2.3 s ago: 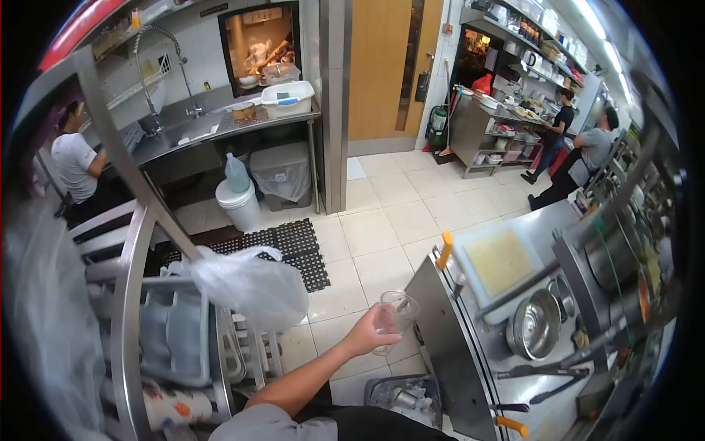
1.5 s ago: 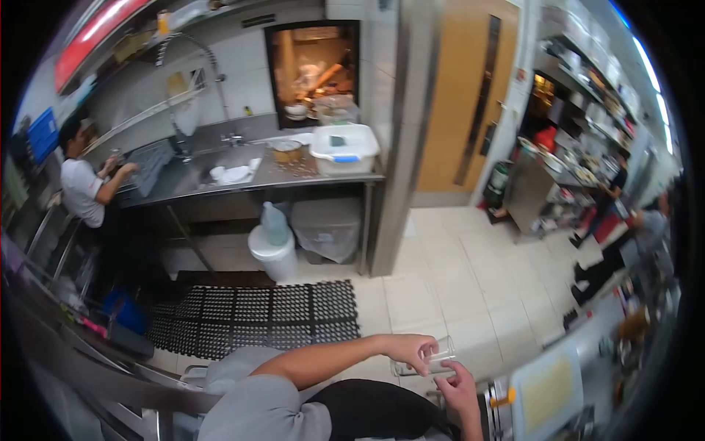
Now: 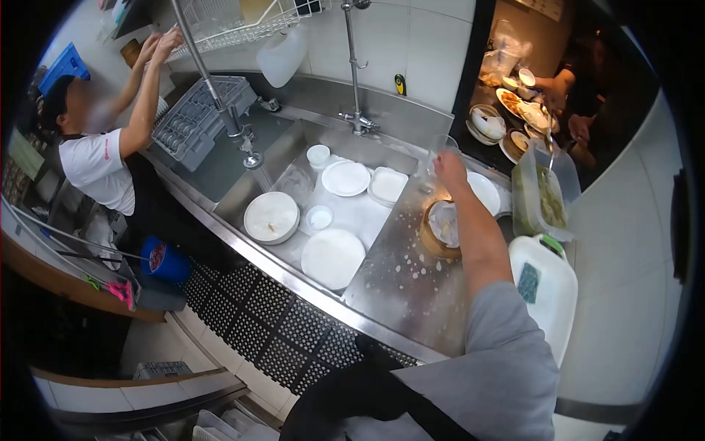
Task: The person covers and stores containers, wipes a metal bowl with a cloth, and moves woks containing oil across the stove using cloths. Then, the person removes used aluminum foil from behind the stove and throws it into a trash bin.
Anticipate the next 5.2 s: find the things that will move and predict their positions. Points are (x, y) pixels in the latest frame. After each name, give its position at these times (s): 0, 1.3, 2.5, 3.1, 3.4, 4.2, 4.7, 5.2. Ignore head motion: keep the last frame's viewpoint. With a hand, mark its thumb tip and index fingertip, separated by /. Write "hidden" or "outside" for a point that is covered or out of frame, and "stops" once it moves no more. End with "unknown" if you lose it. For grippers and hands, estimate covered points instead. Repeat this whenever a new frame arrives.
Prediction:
left hand: (290, 426)/(287, 426) outside outside outside outside unknown
right hand: (434, 160)/(439, 162) outside outside outside outside outside unknown

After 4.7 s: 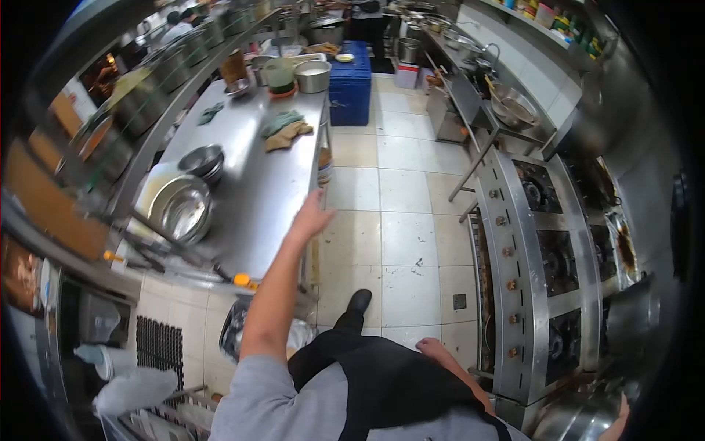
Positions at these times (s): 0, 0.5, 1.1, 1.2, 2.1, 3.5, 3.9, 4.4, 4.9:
tan cloth: (289, 136) (295, 128) (511, 175) (520, 185) (525, 149) (578, 143) (580, 143) (583, 145) (591, 155)
green cloth: (281, 121) (289, 117) (513, 197) (518, 208) (540, 179) (619, 203) (618, 204) (622, 207) (629, 221)
large two-handled wok with oil: (595, 177) (595, 177) (595, 177) (595, 177) (595, 177) (593, 180) (594, 180) (596, 183) (605, 195)
left hand: (332, 212)/(320, 193) (292, 125)/(286, 117) (513, 165)/(517, 172) (525, 173)/(527, 181) (529, 139)/(533, 149) (583, 141)/(582, 145) (584, 141)/(583, 144) (587, 143)/(587, 147) (596, 153)/(595, 157)
right hand: (417, 346)/(418, 349) (462, 322)/(461, 330) (525, 181)/(519, 180) (532, 196)/(524, 190) (547, 180)/(543, 177) (618, 201)/(617, 204) (619, 203)/(617, 207) (623, 207)/(621, 208) (630, 221)/(628, 223)

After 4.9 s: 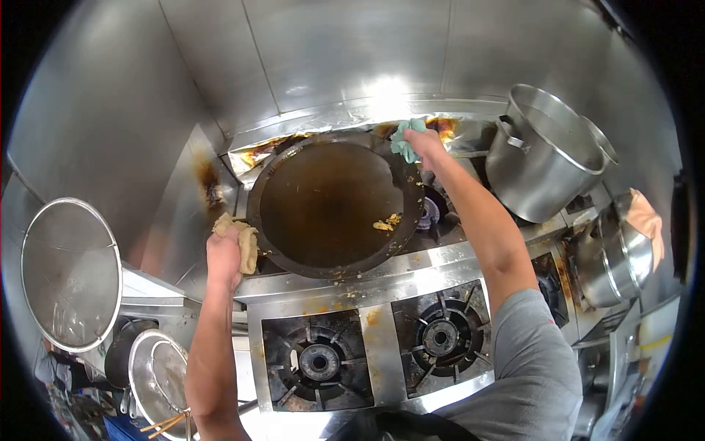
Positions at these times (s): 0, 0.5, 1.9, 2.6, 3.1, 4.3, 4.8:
tan cloth: (239, 240) (295, 214) (350, 172) (352, 176) (334, 191) (399, 352) (401, 395)
green cloth: (407, 139) (472, 159) (512, 187) (516, 187) (546, 205) (422, 349) (430, 390)
large two-handled wok with oil: (335, 205) (393, 203) (434, 194) stops
foil sheet with a long burnt streak: (268, 152) (268, 152) (268, 152) (268, 152) (268, 152) (273, 153) (216, 43)
left hand: (236, 228)/(245, 228) (295, 201)/(303, 202) (354, 162)/(359, 162) (357, 164)/(362, 169) (337, 177)/(333, 175) (232, 158)/(234, 160) (168, 39)/(171, 38)
right hand: (402, 133)/(401, 137) (470, 152)/(468, 155) (512, 182)/(510, 179) (516, 181)/(513, 182) (546, 204)/(548, 199) (423, 345)/(408, 344) (431, 388)/(414, 382)

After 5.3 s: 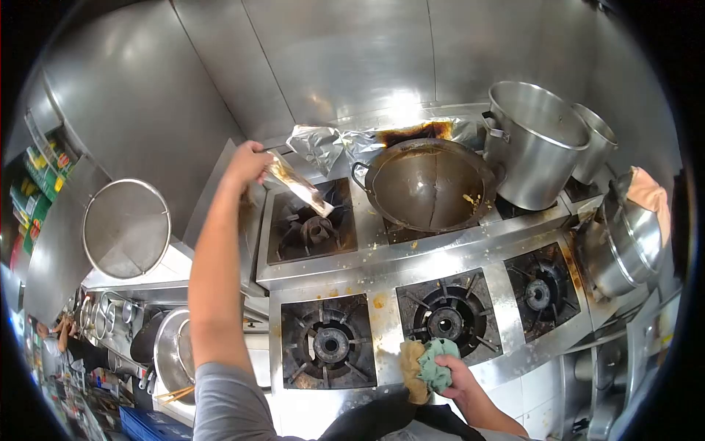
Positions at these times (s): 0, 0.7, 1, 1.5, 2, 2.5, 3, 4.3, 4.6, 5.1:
tan cloth: (412, 370) (412, 337) (412, 339) (408, 394) outside outside outside outside outside outside
green cloth: (437, 365) (434, 336) (435, 337) (435, 387) outside outside outside outside outside outside
foil sheet with a long burnt streak: (297, 183) (304, 141) (286, 131) (251, 188) (243, 429) outside hidden hidden hidden hidden
crinkled silver foil sheet: (315, 146) (321, 124) (304, 109) (283, 150) (309, 428) outside hidden outside hidden hidden
left hand: (272, 155)/(262, 148) (280, 115)/(283, 122) (254, 112)/(256, 118) (223, 206)/(224, 207) outside unknown
right hand: (438, 358)/(424, 352) (435, 332)/(422, 328) (435, 330)/(424, 327) (435, 386)/(419, 376) outside/(413, 439) outside outside outside outside outside

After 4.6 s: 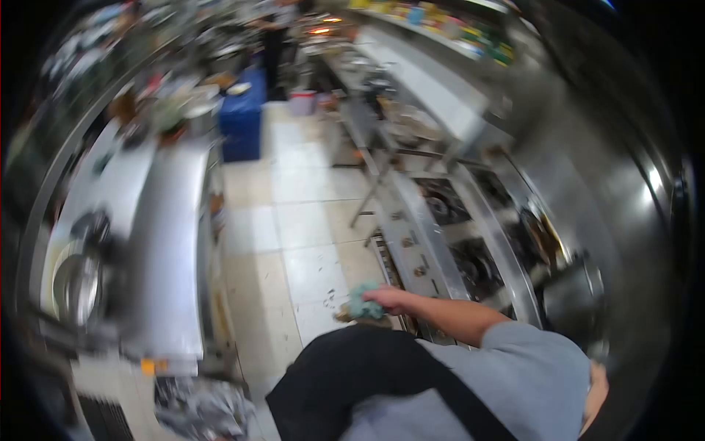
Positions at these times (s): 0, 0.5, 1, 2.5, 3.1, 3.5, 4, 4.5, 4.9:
tan cloth: (350, 315) (382, 282) (456, 249) (464, 235) (465, 234) (463, 238) (461, 241) (460, 244) (460, 247)
green cloth: (365, 302) (398, 278) (470, 259) (475, 247) (476, 246) (474, 250) (472, 253) (469, 258) (469, 259)
foil sheet with a round brown stain: (490, 143) (490, 143) (490, 143) (490, 143) (489, 141) (486, 142) (485, 146) (480, 150) (488, 158)
left hand: (205, 383)/(201, 381) (288, 315)/(287, 317) (429, 171)/(428, 171) (479, 123)/(479, 119) (482, 121)/(481, 119) (480, 122)/(478, 122) (488, 125)/(487, 125) (475, 152)/(465, 149) (493, 166)/(489, 167)
right hand: (364, 297)/(362, 300) (396, 273)/(390, 275) (470, 257)/(466, 253) (479, 243)/(474, 248) (479, 243)/(475, 248) (477, 246)/(473, 252) (475, 250)/(472, 255) (473, 255)/(470, 259) (472, 256)/(469, 260)

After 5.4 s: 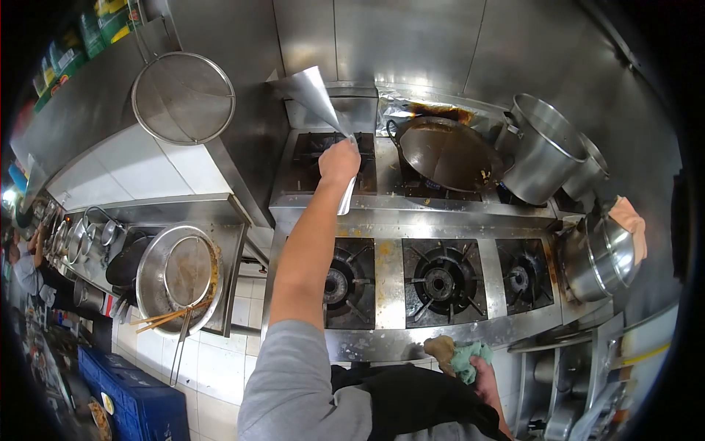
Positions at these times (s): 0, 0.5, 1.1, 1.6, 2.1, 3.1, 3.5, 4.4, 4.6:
tan cloth: (441, 352) (440, 346) (446, 390) outside outside outside outside outside outside
green cloth: (469, 361) (469, 344) (463, 369) (440, 439) outside outside outside outside outside
foil sheet with a round brown stain: (322, 116) (353, 139) (363, 391) outside outside outside outside hidden hidden
left hand: (353, 146)/(349, 151) (336, 166)/(325, 175) outside outside outside outside outside outside outside
right hand: (472, 359)/(467, 350) (474, 342)/(464, 335) (464, 367)/(449, 369) outside outside outside outside outside outside

